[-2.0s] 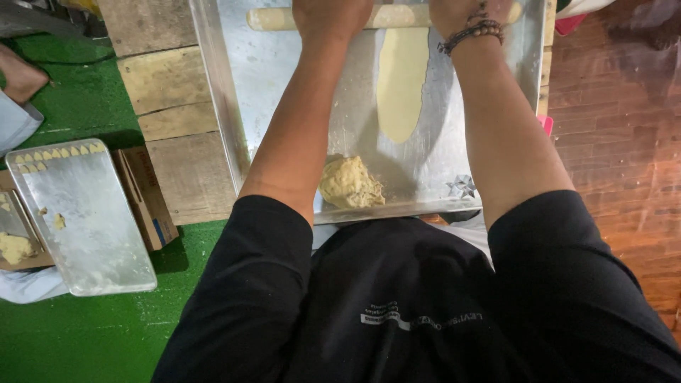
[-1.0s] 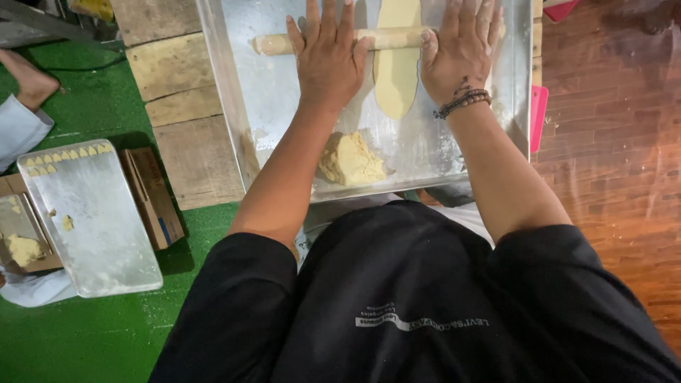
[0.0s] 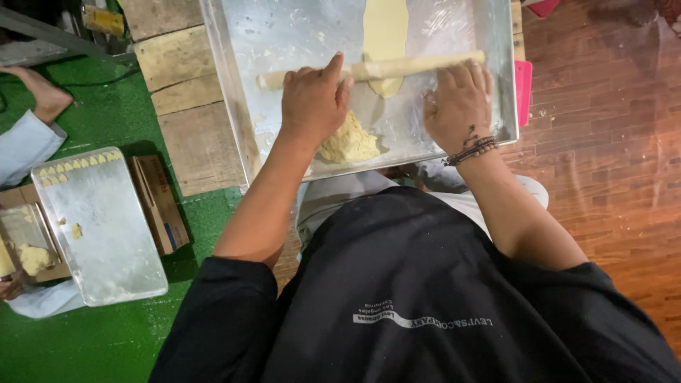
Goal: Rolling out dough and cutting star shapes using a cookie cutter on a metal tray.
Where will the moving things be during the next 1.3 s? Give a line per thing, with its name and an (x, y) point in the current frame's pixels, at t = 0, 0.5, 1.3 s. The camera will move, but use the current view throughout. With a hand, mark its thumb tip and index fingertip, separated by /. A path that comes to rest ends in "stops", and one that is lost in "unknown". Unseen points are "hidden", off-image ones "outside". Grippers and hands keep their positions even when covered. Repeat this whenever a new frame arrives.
wooden rolling pin: (371, 70) (373, 103) (370, 71)
left hand: (349, 80)/(340, 54) (349, 71)/(341, 42) (332, 30)/(320, 7)
right hand: (431, 93)/(440, 72) (409, 71)/(423, 44) (393, 37)/(412, 2)

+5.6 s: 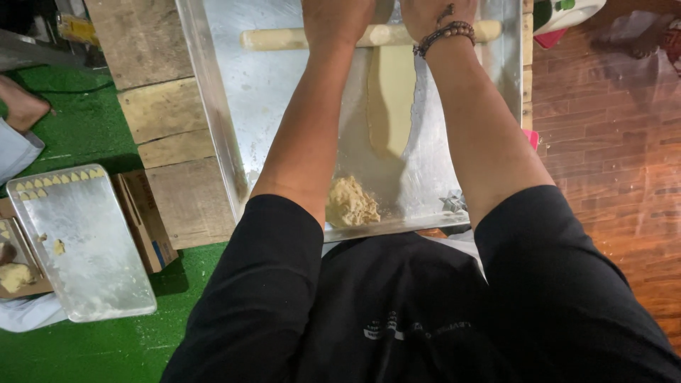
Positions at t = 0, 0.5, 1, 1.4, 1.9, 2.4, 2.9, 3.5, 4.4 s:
wooden rolling pin: hidden hidden (372, 54) (372, 79) (375, 126) (359, 136) (275, 152) (266, 143) (263, 145)
metal star cookie cutter: (454, 202) (454, 202) (454, 202) (454, 202) (454, 202) (454, 202) (454, 202) (456, 193) (444, 185)

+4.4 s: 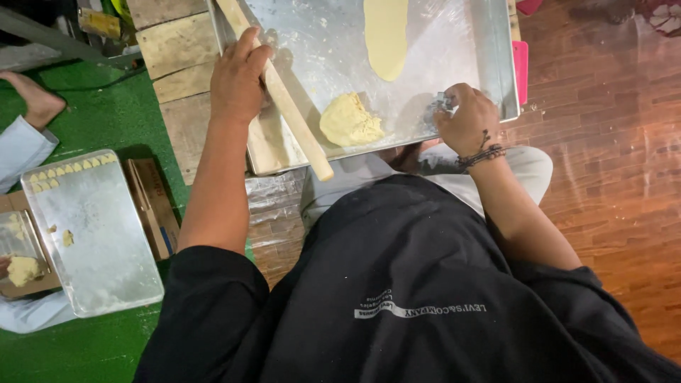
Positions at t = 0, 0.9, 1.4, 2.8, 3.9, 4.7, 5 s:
metal star cookie cutter: (446, 104) (446, 109) (449, 90) outside outside outside outside
right hand: (443, 114)/(449, 98) (440, 116)/(444, 101) (437, 88)/(438, 85) outside outside outside outside

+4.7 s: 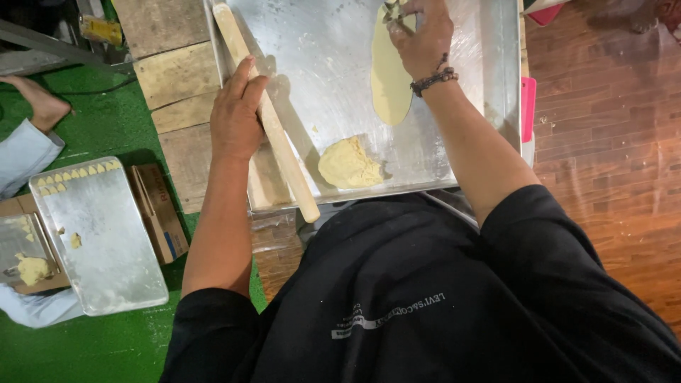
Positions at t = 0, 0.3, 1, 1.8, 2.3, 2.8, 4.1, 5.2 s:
wooden rolling pin: (266, 113) (265, 112) (266, 112) (270, 115) (322, 81) (371, 25) (377, 22) (377, 4)
left hand: (261, 103)/(264, 80) (262, 105)/(264, 79) (262, 105)/(263, 77) (261, 105)/(266, 83) (294, 73)/(298, 61) (359, 41)/(337, 23) (370, 12)/outside outside
right hand: (394, 24)/(406, 11) (394, 21)/(409, 5) (394, 27)/(413, 4) (398, 29)/outside (421, 44)/(416, 37) (434, 28)/(443, 11) outside outside

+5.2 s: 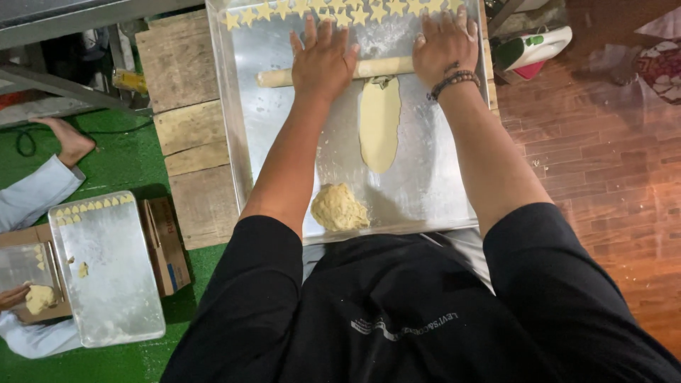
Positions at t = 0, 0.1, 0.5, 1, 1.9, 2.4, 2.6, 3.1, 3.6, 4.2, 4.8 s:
wooden rolling pin: (364, 69) (365, 68) (365, 69) (366, 85) (366, 90) (346, 121) stops
metal star cookie cutter: (381, 79) (381, 79) (381, 79) (381, 79) (381, 79) (381, 78) (384, 74) (390, 95) stops
left hand: (355, 47)/(344, 28) (355, 44)/(345, 25) (356, 47)/(345, 23) (360, 83)/(347, 58) (347, 97)/(347, 86) (334, 112)/(335, 111) (332, 113)/(334, 111) (328, 114)/(336, 110) stops
right hand: (419, 38)/(427, 11) (420, 38)/(426, 9) (421, 37)/outside (421, 63)/(441, 31) (419, 71)/(431, 46) (385, 89)/(390, 58) (380, 70)/(386, 66) (395, 105)/(405, 76) (396, 106)/(405, 73) (403, 104)/(416, 59) (401, 103)/(412, 57)

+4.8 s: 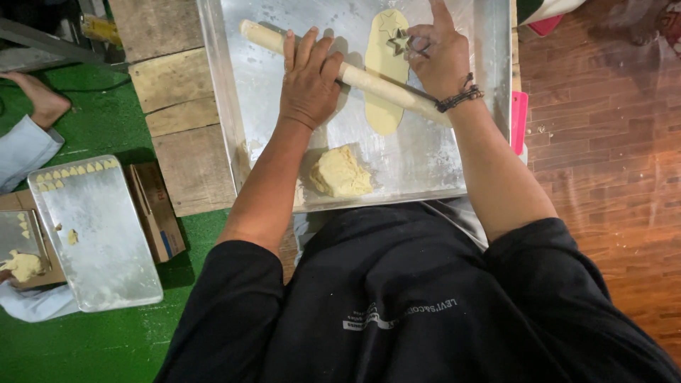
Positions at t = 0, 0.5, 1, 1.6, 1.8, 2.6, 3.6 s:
wooden rolling pin: (347, 73) (348, 73) (348, 74) (353, 76) (354, 75) (362, 39) (364, 36)
left hand: (332, 72)/(338, 59) (334, 73)/(339, 60) (333, 73)/(339, 58) (336, 73)/(338, 58) (333, 74)/(337, 59) (359, 48)/(353, 10) (362, 25)/outside
right hand: (410, 55)/outside (415, 56)/(422, 6) (414, 53)/outside (449, 56)/(451, 16) (451, 68)/(443, 49) (436, 21)/outside (435, 14)/outside

